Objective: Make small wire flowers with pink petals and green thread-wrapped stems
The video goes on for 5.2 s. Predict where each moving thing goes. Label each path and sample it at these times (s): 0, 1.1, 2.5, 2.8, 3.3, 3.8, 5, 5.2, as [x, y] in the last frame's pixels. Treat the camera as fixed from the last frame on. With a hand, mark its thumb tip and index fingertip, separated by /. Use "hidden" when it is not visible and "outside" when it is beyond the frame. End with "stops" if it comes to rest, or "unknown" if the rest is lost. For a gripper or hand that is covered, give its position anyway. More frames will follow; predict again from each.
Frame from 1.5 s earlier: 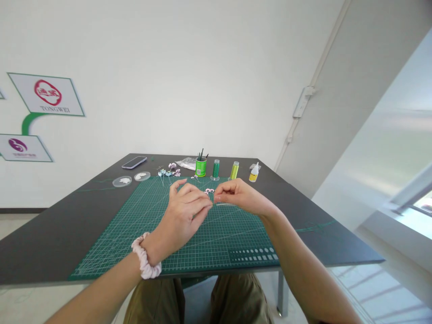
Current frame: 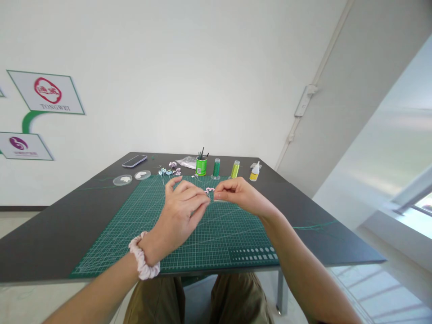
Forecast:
pink-petal wire flower: [211, 201] [210, 198] [210, 199] [209, 196] [208, 198] [211, 198] [192, 199] [191, 197]
long green thread strand: [298, 228] [282, 223] [290, 230] [292, 230] [288, 229] [294, 229] [283, 226] [279, 226]
left hand: [208, 200]/[210, 205] [206, 198]/[208, 204] [209, 196]/[209, 206] [206, 195]/[206, 204] [206, 197]/[205, 206] [207, 198]/[207, 205] [194, 185]/[200, 184] [213, 202]/[209, 192]
right hand: [212, 196]/[216, 202] [216, 199]/[213, 211] [215, 199]/[218, 207] [218, 198]/[221, 207] [214, 196]/[218, 204] [216, 201]/[224, 198] [221, 191]/[221, 198] [219, 192]/[217, 198]

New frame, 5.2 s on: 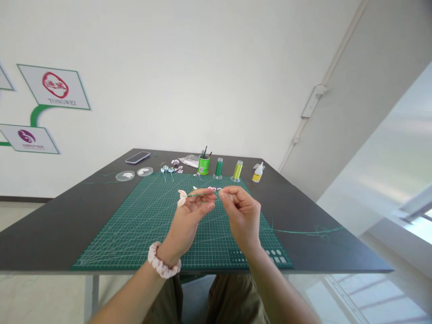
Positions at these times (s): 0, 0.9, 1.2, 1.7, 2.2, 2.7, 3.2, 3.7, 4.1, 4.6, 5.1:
pink-petal wire flower: [192, 196] [194, 201] [193, 202] [193, 202] [188, 197] [187, 201] [186, 201] [189, 203] [188, 202] [183, 205] [182, 199]
left hand: [214, 203]/[211, 192] [216, 201]/[215, 202] [215, 201]/[214, 203] [213, 201]/[212, 205] [208, 200]/[206, 200] [207, 201]/[206, 203] [207, 202]/[206, 204] [212, 206]/[211, 208] [207, 202]/[207, 206] [200, 199]/[203, 202] [199, 195]/[201, 199]
right hand: [221, 193]/[218, 199] [222, 201]/[221, 208] [221, 201]/[220, 209] [218, 203]/[217, 210] [224, 209]/[220, 203] [222, 205]/[221, 209] [223, 201]/[222, 209] [216, 199]/[216, 205] [219, 198]/[219, 204] [219, 206]/[214, 204] [209, 216]/[197, 219]

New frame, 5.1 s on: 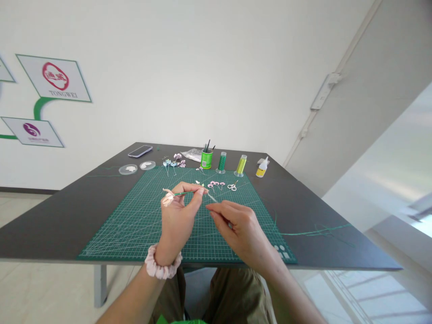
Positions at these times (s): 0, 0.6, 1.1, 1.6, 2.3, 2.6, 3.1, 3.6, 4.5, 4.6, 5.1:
long green thread strand: [287, 234] [289, 228] [288, 227] [287, 232] [287, 227] [286, 224] [285, 225] [286, 229] [286, 234] stops
right hand: [212, 212]/[199, 214] [219, 205]/[208, 206] [225, 206]/[224, 202] [212, 200]/[208, 202] [221, 194]/[215, 201] [221, 195]/[213, 179] [217, 205]/[208, 199] [227, 203]/[225, 195] [225, 194]/[217, 195] [225, 195]/[218, 198] [213, 207]/[210, 215]

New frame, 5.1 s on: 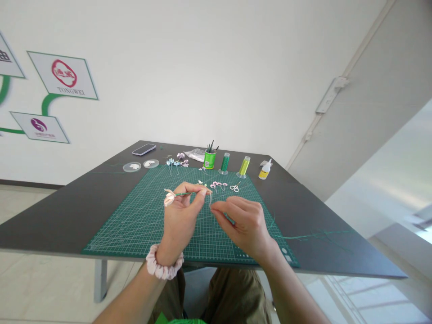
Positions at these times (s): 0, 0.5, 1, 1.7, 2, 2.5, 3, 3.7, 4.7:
long green thread strand: [287, 238] [288, 236] [288, 230] [294, 224] [289, 230] [285, 231] [285, 237] [299, 237] [288, 236]
left hand: [205, 191]/[204, 195] [204, 191]/[203, 194] [202, 193]/[204, 197] [213, 198]/[211, 204] [213, 198]/[211, 201] [210, 195]/[211, 197] [205, 194]/[207, 195] [208, 197]/[212, 199] [206, 196]/[205, 199]
right hand: [215, 208]/[211, 215] [225, 204]/[217, 203] [225, 197]/[219, 206] [211, 182]/[210, 189] [207, 187]/[209, 192] [206, 190]/[209, 195] [205, 204]/[205, 209] [224, 192]/[220, 203] [207, 208]/[209, 215]

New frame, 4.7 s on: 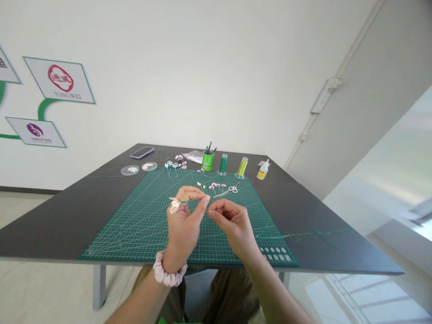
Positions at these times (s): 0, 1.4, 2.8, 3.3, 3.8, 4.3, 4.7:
pink-petal wire flower: [187, 202] [186, 203] [187, 200] [192, 192] [192, 182] [195, 176] [199, 178]
long green thread strand: [287, 236] [285, 235] [287, 237] [290, 236] [288, 236] [286, 231] [279, 227]
left hand: [206, 198]/[206, 201] [207, 200]/[206, 205] [206, 197]/[206, 200] [208, 192]/[208, 193] [210, 185]/[207, 186] [209, 176]/[208, 177] [213, 180]/[211, 181]
right hand: [208, 210]/[209, 217] [207, 208]/[211, 216] [204, 202]/[209, 209] [214, 186]/[213, 192] [208, 184]/[209, 189] [210, 182]/[211, 187] [213, 176]/[214, 179]

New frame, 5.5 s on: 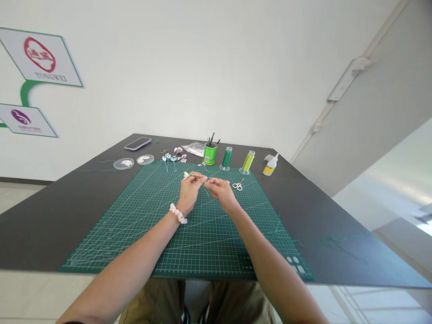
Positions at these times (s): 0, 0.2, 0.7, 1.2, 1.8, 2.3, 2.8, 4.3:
left hand: [207, 177]/[205, 180] [206, 180]/[205, 181] [214, 186]/[212, 189] [208, 183]/[206, 186] [209, 184]/[206, 186] [210, 184]/[207, 187] [207, 184]/[205, 185] [208, 183]/[205, 184]
right hand: [204, 183]/[207, 188] [207, 185]/[209, 189] [214, 183]/[215, 185] [208, 188]/[212, 193] [212, 184]/[213, 187] [210, 187]/[212, 191] [208, 187]/[210, 190] [207, 189]/[208, 193]

